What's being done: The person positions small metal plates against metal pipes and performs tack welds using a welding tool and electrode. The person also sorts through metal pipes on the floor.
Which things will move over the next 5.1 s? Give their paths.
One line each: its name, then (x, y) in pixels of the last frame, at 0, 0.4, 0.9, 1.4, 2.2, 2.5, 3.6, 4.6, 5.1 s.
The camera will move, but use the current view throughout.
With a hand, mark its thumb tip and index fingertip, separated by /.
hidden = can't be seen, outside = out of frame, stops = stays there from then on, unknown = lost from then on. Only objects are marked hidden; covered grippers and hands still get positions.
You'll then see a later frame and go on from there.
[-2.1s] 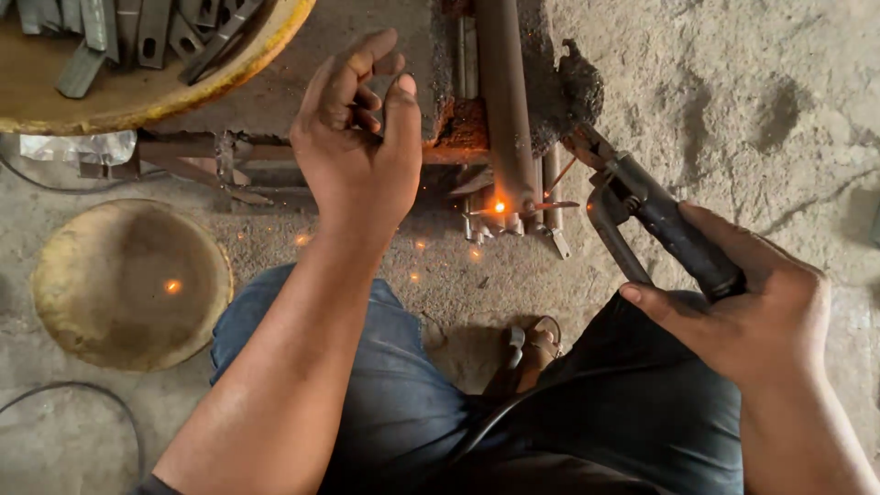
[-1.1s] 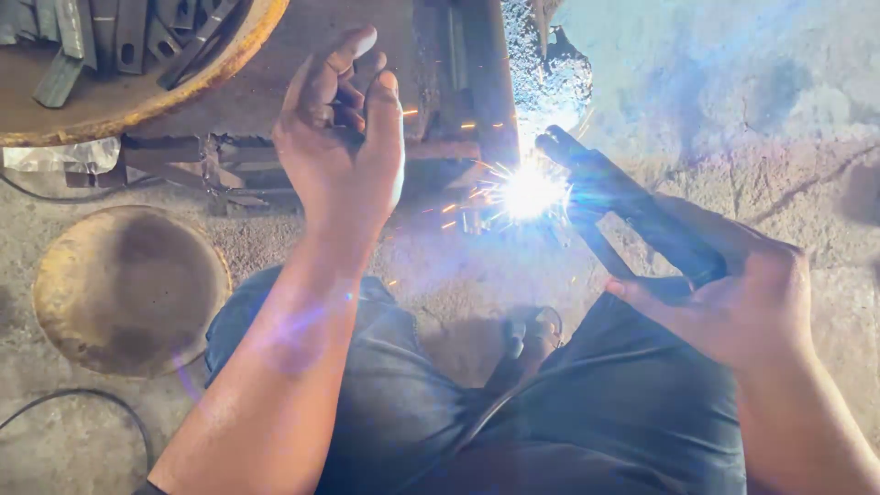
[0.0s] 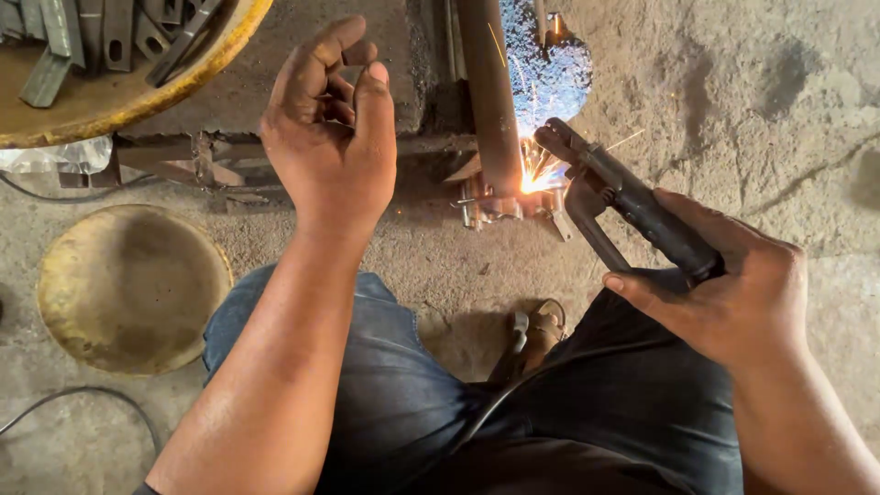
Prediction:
black welding electrode holder: (633, 206) (725, 164) (690, 249) (587, 249) (570, 252) (572, 257) (824, 237) hidden hidden
long rusty steel pipe: (488, 89) (488, 89) (488, 89) (488, 89) (488, 89) (488, 89) (488, 89) outside (510, 26)
left hand: (376, 69)/(359, 35) (375, 64)/(359, 28) (362, 70)/(351, 32) (343, 71)/(331, 35) (367, 68)/(355, 28) (369, 67)/(360, 28) (426, 97)/(423, 64) (522, 42)/(478, 13) (533, 171)/(508, 170)
right hand: (615, 280)/(665, 199) (656, 252)/(704, 231) (580, 300)/(679, 223) (547, 303)/(593, 266) (533, 299)/(579, 246) (537, 297)/(579, 243) (823, 264)/(806, 262) (703, 384)/(676, 384) (801, 325)/(783, 337)

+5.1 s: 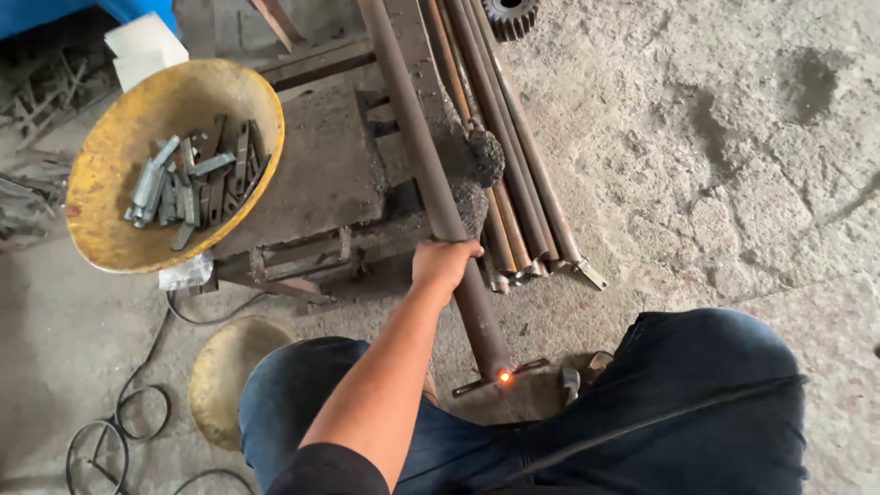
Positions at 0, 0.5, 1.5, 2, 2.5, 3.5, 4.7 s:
long rusty steel pipe: (424, 151) (424, 116) (591, 4) (571, 220) (554, 245) (560, 236) (477, 250)
left hand: (479, 249)/(466, 252) (472, 254)/(444, 250) (362, 223)/(338, 143) unknown
right hand: outside (688, 191)/(725, 156) (656, 199)/(667, 144) (667, 226)/(658, 203) (654, 252)/(663, 222) (519, 311)/(519, 292) (512, 182)/(507, 176)

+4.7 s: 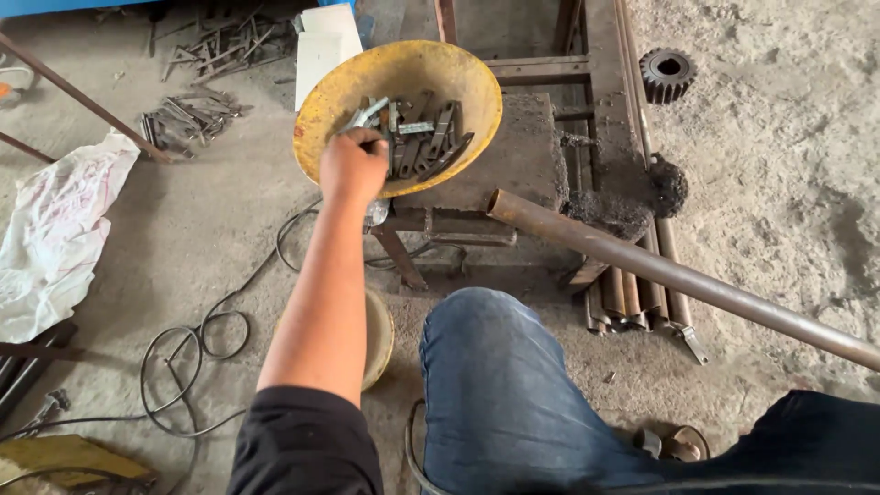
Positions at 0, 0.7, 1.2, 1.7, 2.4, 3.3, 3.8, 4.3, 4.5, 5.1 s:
black welding electrode holder: hidden hidden hidden (844, 307) (677, 204) (667, 242) (651, 281) (640, 280) stops
small silver metal plate: hidden hidden (349, 139) (347, 158) (502, 177) (546, 204) (551, 208) stops
left hand: (381, 144)/(379, 140) (333, 138)/(334, 135) (339, 128)/(325, 127) (339, 162)/(327, 155) (483, 203)/(479, 204) (533, 222)/(535, 228) (538, 225)/(537, 232) stops
right hand: (668, 236)/(663, 230) (768, 284)/(757, 270) unknown

